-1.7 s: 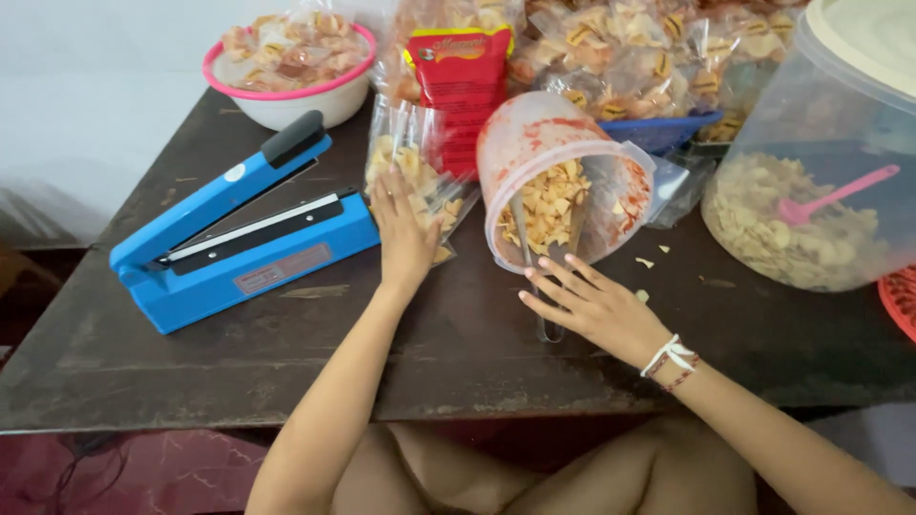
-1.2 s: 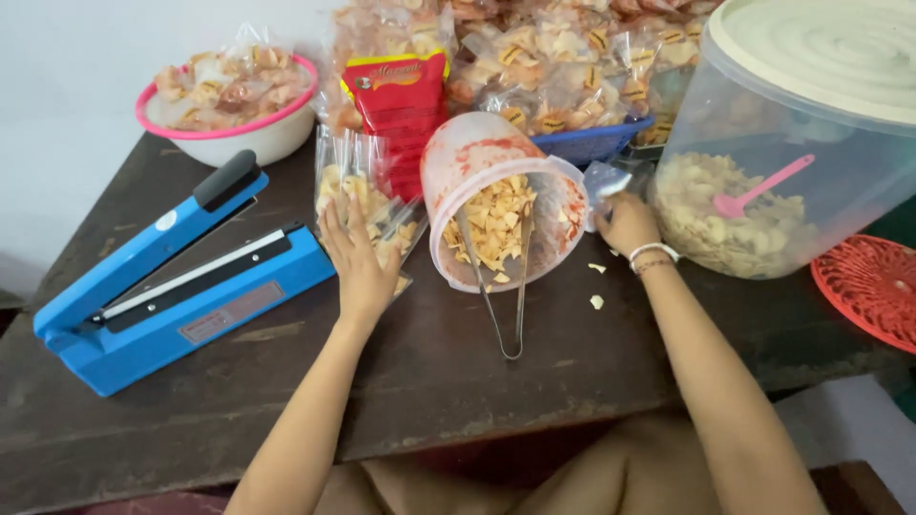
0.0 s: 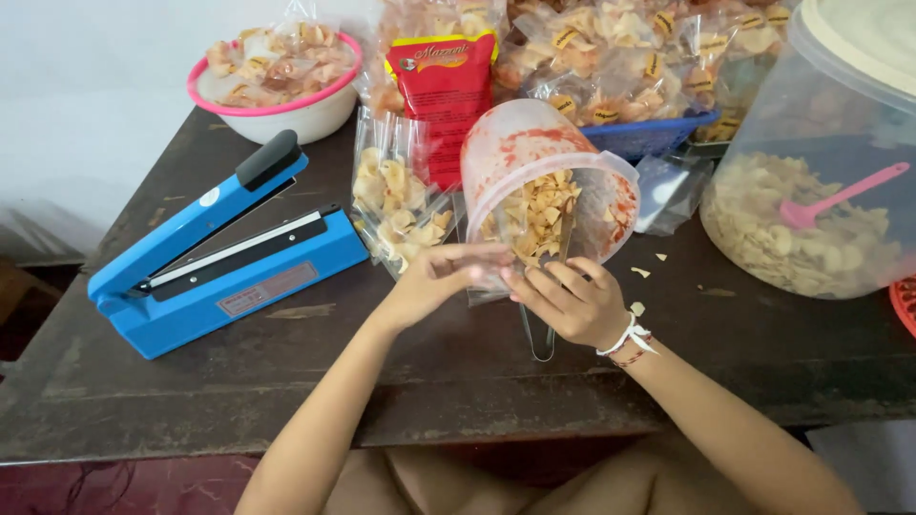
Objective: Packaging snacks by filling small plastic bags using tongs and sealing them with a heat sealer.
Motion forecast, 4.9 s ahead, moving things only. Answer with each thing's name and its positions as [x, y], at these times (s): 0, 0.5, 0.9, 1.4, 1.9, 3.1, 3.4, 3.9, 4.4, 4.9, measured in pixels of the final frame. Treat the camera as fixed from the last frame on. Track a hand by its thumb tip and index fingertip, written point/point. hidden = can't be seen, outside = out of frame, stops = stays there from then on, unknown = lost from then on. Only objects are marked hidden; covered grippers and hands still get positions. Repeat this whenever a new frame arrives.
metal tongs: [535, 289] [535, 289] [535, 289] [535, 289] [535, 289] [536, 284] [551, 249] [633, 233] [634, 236] [616, 236]
small clear plastic bag: [494, 278] [504, 281] [492, 272] [483, 276] [491, 278] [424, 238] [425, 231] [420, 247] [443, 295] [450, 303]
left hand: [481, 269]/[502, 242] [495, 290]/[493, 274] [484, 295]/[482, 277] [478, 292]/[481, 279] [486, 297]/[490, 278] [449, 242]/[441, 206] [436, 226]/[428, 194] [425, 237]/[434, 217] [456, 291]/[469, 272] [463, 306]/[478, 282]
right hand: [511, 289]/[511, 275] [537, 313]/[538, 285] [532, 290]/[521, 276] [516, 305]/[501, 283] [524, 307]/[505, 289] [567, 318]/[512, 317] [566, 286]/[534, 264] [603, 254]/[641, 205] [609, 251]/[631, 221] [593, 240]/[612, 228]

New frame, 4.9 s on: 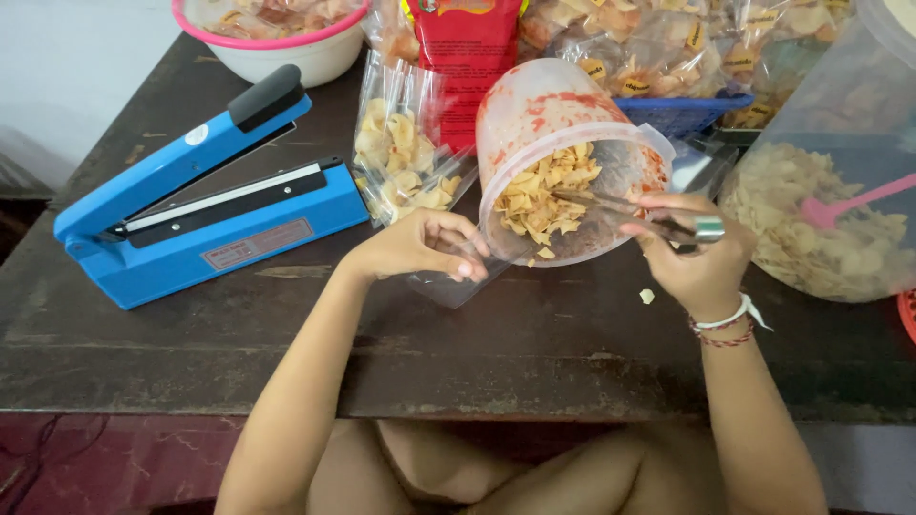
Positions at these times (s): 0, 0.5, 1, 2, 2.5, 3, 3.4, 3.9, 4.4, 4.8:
metal tongs: [644, 215] [737, 218] [784, 218] [610, 299] [592, 280] [610, 275] [602, 254] [738, 180] [796, 151] [758, 137]
small clear plastic bag: [458, 272] [485, 273] [486, 273] [472, 263] [474, 264] [472, 265] [470, 266] [471, 273] stops
left hand: [473, 276]/[489, 252] [497, 280]/[504, 253] [505, 281]/[511, 251] [489, 259]/[497, 224] [489, 261]/[497, 228] [488, 263]/[496, 230] [488, 265]/[496, 231] [490, 274]/[498, 247] stops
right hand: [618, 217]/[640, 206] [784, 216]/[791, 209] [907, 210]/[908, 178] [596, 306]/[622, 288] [584, 286]/[606, 272] [590, 277]/[620, 265] [596, 258]/[615, 252] [769, 156]/[770, 158] [837, 110]/[841, 123] [757, 115]/[798, 166]

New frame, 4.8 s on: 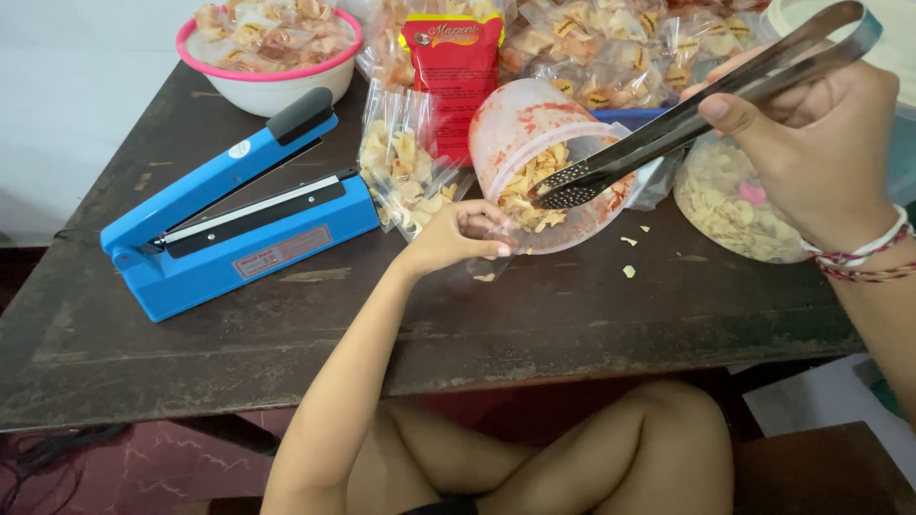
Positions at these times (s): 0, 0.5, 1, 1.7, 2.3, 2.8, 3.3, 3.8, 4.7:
metal tongs: [704, 112] [673, 117] [679, 120] [698, 121] [583, 209] [560, 223] [577, 216] [579, 215] [592, 212]
small clear plastic bag: [490, 252] [490, 252] [487, 251] [483, 246] [474, 233] [483, 227] [486, 231] [481, 225] [464, 205]
left hand: [510, 250]/[511, 229] [509, 250]/[510, 232] [505, 246]/[508, 227] [495, 224]/[503, 212] [481, 203]/[492, 187] [485, 198]/[493, 177] [488, 204]/[487, 178] [488, 198]/[481, 170] [455, 173]/[471, 157]
right hand: [702, 97]/[733, 132] [658, 118]/[680, 86] [657, 131]/[687, 93] [672, 132]/[714, 118] [566, 221]/[583, 195] [547, 245]/[556, 229] [559, 233]/[576, 216] [558, 231]/[578, 213] [575, 229]/[606, 212]

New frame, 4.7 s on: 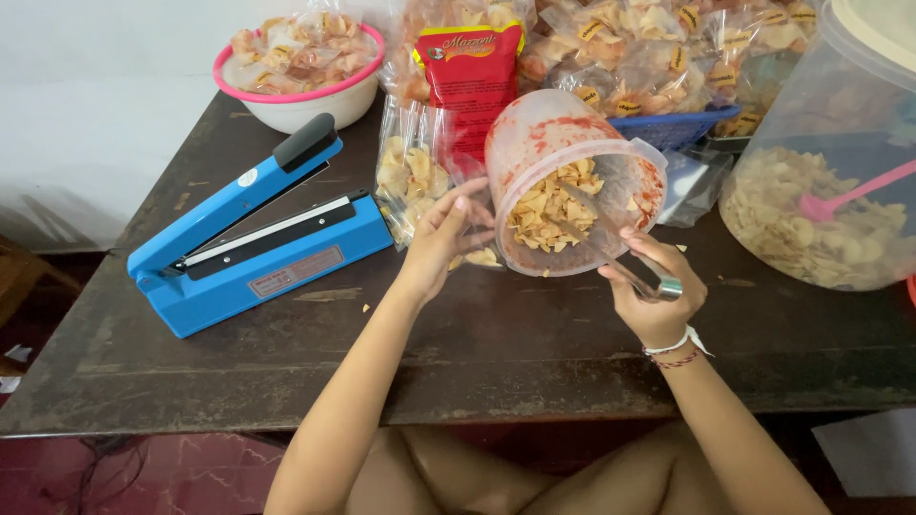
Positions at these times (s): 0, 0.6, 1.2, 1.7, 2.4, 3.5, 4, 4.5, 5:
metal tongs: [613, 243] [595, 241] [647, 218] [613, 240] [809, 148] [686, 112] [778, 72] [582, 261] [561, 237]
small clear plastic bag: [474, 232] [472, 220] [476, 236] [477, 243] [494, 250] [508, 264] [473, 228] [465, 223] [466, 229]
left hand: [462, 200]/[482, 181] [489, 224]/[465, 161] [504, 245]/[484, 177] [506, 251]/[491, 188] [520, 263]/[511, 203] [536, 281]/[537, 219] [502, 234]/[480, 175] [490, 223]/[461, 169] [493, 231]/[466, 173]
right hand: [592, 263]/[629, 243] [578, 252]/[606, 244] [655, 221]/[676, 215] [588, 240]/[616, 237] [872, 107]/[877, 129] [764, 17]/outside [816, 12]/[825, 70] [560, 279]/[584, 259] [549, 247]/[568, 233]

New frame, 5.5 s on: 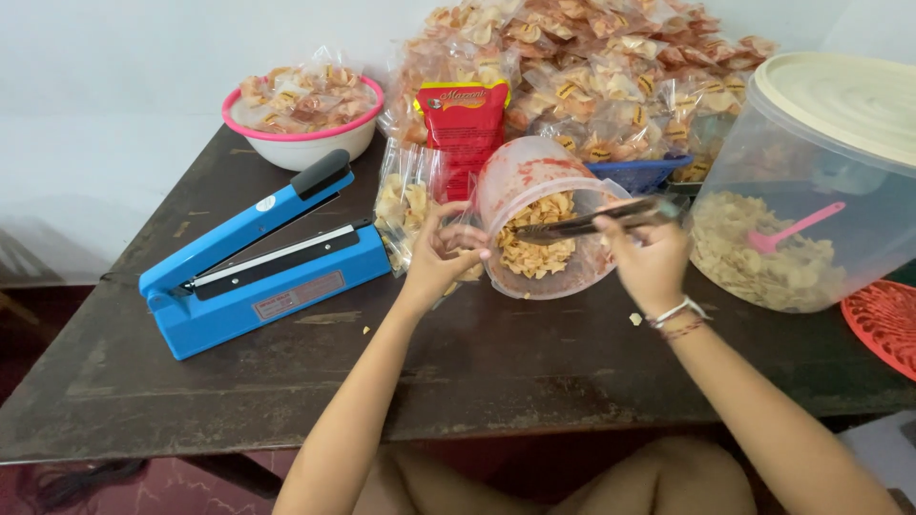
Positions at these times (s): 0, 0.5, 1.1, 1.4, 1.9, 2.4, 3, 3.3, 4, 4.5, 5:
metal tongs: [598, 222] [718, 166] [693, 114] [697, 95] [609, 304] [568, 275] [580, 237] [622, 204] [702, 180] [702, 177] [705, 163]
small clear plastic bag: [465, 250] [480, 257] [485, 259] [475, 258] [462, 249] [469, 252] [472, 258] [479, 263] [504, 287] stops
left hand: [491, 257]/[467, 202] [504, 273]/[495, 224] [510, 279]/[501, 227] [502, 271]/[492, 222] [491, 256]/[474, 209] [496, 261]/[480, 209] [496, 266]/[483, 212] [506, 274]/[495, 219] [525, 300]/[516, 257] [528, 300]/[524, 254] [529, 297]/[524, 253]
right hand: [595, 219]/[608, 238] [756, 136]/[760, 146] [701, 83]/[710, 84] [707, 59]/[722, 82] [592, 330]/[615, 304] [564, 288]/[575, 271] [580, 245]/[598, 242] [636, 189]/[643, 194] [755, 148]/[760, 164] [751, 142]/[778, 165] [747, 127]/[760, 137]

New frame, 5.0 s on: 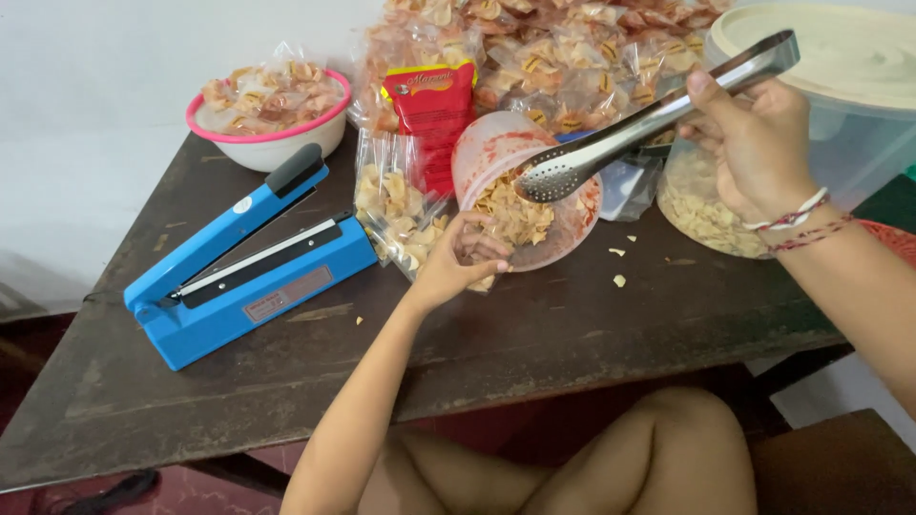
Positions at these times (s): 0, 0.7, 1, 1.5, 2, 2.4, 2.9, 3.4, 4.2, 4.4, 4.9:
metal tongs: [655, 120] [642, 123] [632, 114] [651, 86] [567, 256] [544, 239] [533, 239] [535, 231] [629, 163] [643, 155] [659, 151]
small clear plastic bag: [484, 259] [484, 256] [483, 256] [468, 243] [435, 232] [437, 233] [439, 231] [440, 233] [486, 269] stops
left hand: [505, 268]/[495, 226] [506, 265]/[495, 222] [507, 264]/[497, 223] [492, 244]/[481, 207] [462, 234]/[441, 185] [463, 235]/[443, 187] [466, 233]/[445, 184] [466, 236]/[446, 187] [512, 274]/[499, 243] [515, 273]/[497, 244] [517, 269]/[496, 243]
right hand: [690, 80]/[703, 89] [675, 83]/[684, 92] [655, 76]/[665, 74] [695, 27]/[709, 35] [552, 266]/[566, 247] [547, 256]/[555, 237] [534, 260]/[538, 239] [537, 245]/[541, 231] [664, 144]/[665, 144] [684, 132]/[683, 140] [697, 119]/[712, 139]

